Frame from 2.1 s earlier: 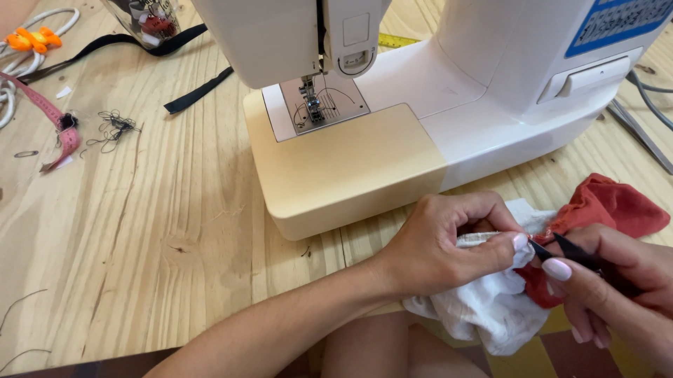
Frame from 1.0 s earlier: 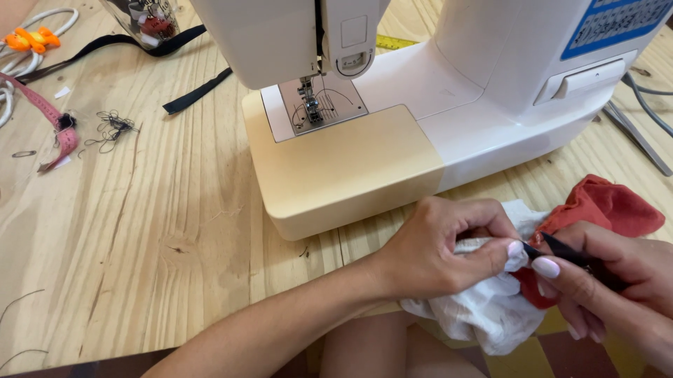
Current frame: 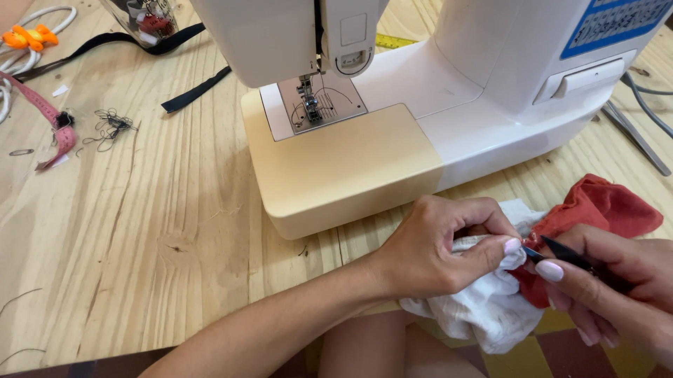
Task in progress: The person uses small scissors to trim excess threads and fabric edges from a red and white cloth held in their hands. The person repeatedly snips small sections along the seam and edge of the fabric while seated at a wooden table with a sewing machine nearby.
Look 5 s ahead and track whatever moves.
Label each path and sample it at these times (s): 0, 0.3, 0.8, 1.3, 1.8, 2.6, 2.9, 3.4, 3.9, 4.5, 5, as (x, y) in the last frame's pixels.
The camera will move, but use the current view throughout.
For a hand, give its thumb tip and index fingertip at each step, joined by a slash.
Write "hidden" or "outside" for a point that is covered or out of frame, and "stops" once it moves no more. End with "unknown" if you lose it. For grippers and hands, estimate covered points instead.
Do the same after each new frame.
red and white cloth: (523, 269) (525, 267) (533, 257) (522, 256) (513, 258) (509, 261) (509, 262) (514, 259) (506, 257) (508, 260) (522, 261)
small black thread scissors: (584, 269) (569, 262) (581, 257) outside (613, 243) (593, 258) (578, 250) outside (615, 243) (609, 246) (592, 251)
left hand: (516, 246)/(512, 253) (510, 239)/(511, 244) (518, 270)/(523, 272) (510, 221)/(519, 213) (499, 237)/(525, 224) (501, 221)/(516, 210) (505, 223)/(520, 218) (503, 225)/(519, 217) (500, 229)/(515, 224) (502, 233)/(520, 229) (499, 229)/(515, 213)
right hand: (545, 267)/(557, 302) (537, 259)/(535, 283) (571, 237)/(567, 257) outside/(648, 187) (522, 222)/(551, 210) (526, 209)/(529, 201) (528, 202)/(528, 210) (590, 214)/(583, 202) (549, 216)/(539, 209) (542, 216)/(539, 211) (627, 254)/(628, 241)

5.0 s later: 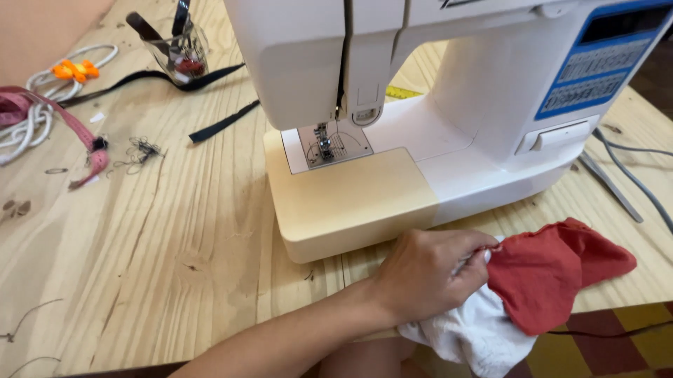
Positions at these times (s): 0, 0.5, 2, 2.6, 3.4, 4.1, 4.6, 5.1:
red and white cloth: (505, 289) (504, 289) (536, 277) (497, 278) (477, 285) (454, 297) (458, 283) (460, 286)
small black thread scissors: (567, 284) (559, 288) (648, 202) (638, 200) (649, 231) (568, 237) hidden hidden
left hand: (484, 260)/(498, 247) (485, 268)/(494, 258) (616, 179)/(645, 169) (462, 204)/(458, 226) (471, 253)/(464, 226) (469, 257)/(479, 233) (441, 224)/(444, 232) (462, 249)/(474, 232)
right hand: (599, 289)/(598, 277) (514, 295)/(522, 269) (585, 222)/(565, 206) (587, 232)/(597, 224) (578, 213)/(585, 195) (535, 244)/(521, 206) unknown

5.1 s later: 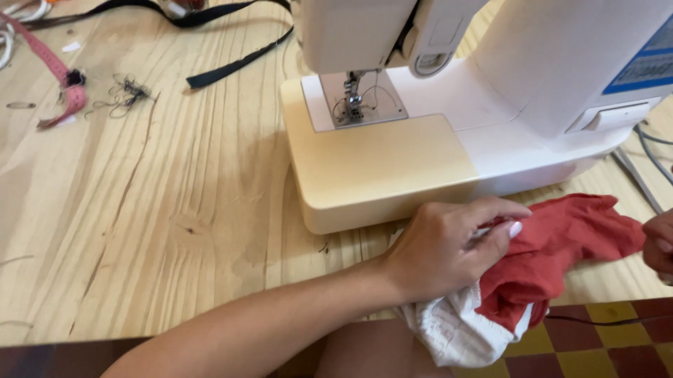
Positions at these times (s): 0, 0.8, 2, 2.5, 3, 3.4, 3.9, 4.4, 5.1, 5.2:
red and white cloth: (505, 273) (509, 275) (490, 283) (487, 286) (491, 281) (489, 288) (490, 286) (499, 284) stops
small black thread scissors: hidden (642, 310) (571, 261) (616, 249) (599, 261) (583, 271) (654, 216) (582, 283) (559, 277) (557, 277)
left hand: (513, 232)/(527, 215) (502, 214)/(519, 174) (495, 221)/(527, 176) (490, 225)/(535, 180) (505, 216)/(533, 180) (507, 215)/(530, 174) (491, 223)/(535, 198) (510, 226)/(543, 189) (512, 230)/(548, 198) (512, 232)/(547, 198)
right hand: (664, 232)/(672, 254) (574, 287)/(578, 287) (516, 223)/(516, 205) (551, 209)/(557, 196) (585, 216)/(578, 198) (522, 220)/(520, 210) (603, 193)/(598, 181) (582, 263)/(567, 267) (550, 255)/(537, 265) (550, 255)/(536, 266)

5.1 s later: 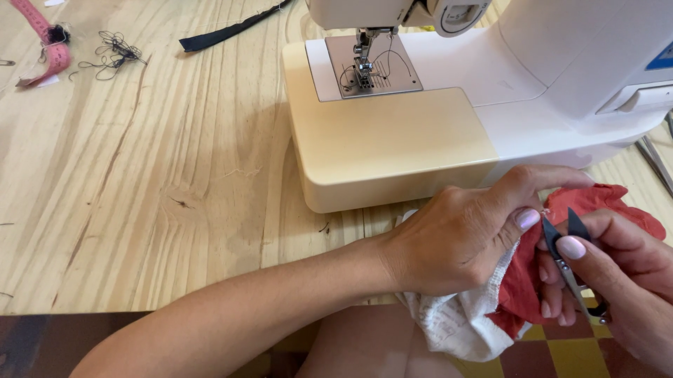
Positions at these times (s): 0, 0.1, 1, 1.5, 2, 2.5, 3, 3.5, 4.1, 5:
small black thread scissors: (574, 265) (572, 264) (570, 270) (594, 262) (574, 264) (566, 266) (568, 264) (577, 249) (625, 266) (621, 271)
left hand: (532, 210)/(578, 175) (531, 213)/(576, 175) (527, 219)/(576, 178) (529, 217)/(572, 176) (532, 219)/(573, 174) (530, 213)/(576, 174) (533, 210)/(576, 174) (526, 231)/(580, 183) (511, 223)/(569, 176) (518, 221)/(571, 179)
right hand: (566, 241)/(550, 251) (567, 240)/(550, 252) (564, 245)/(547, 255) (594, 236)/(573, 241) (568, 238)/(553, 247) (559, 242)/(542, 249) (562, 240)/(548, 250) (581, 225)/(570, 234) (540, 213)/(557, 221) (555, 224)/(555, 220)

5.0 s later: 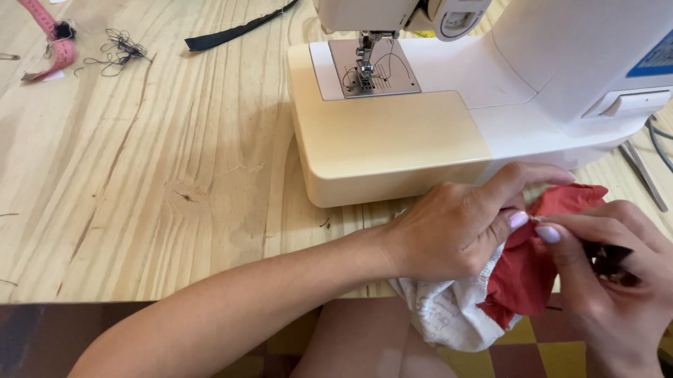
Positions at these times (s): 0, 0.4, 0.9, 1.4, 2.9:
small black thread scissors: (608, 262) (637, 251) (646, 255) (633, 235) (650, 248)
left hand: (513, 216)/(562, 176) (515, 220)/(559, 173) (514, 218)/(563, 171) (515, 218)/(565, 172) (525, 213)/(555, 205)
right hand: (547, 219)/(547, 216) (581, 242)/(561, 257) (576, 231)/(582, 212) (553, 221)/(555, 227) (606, 207)/(585, 207)

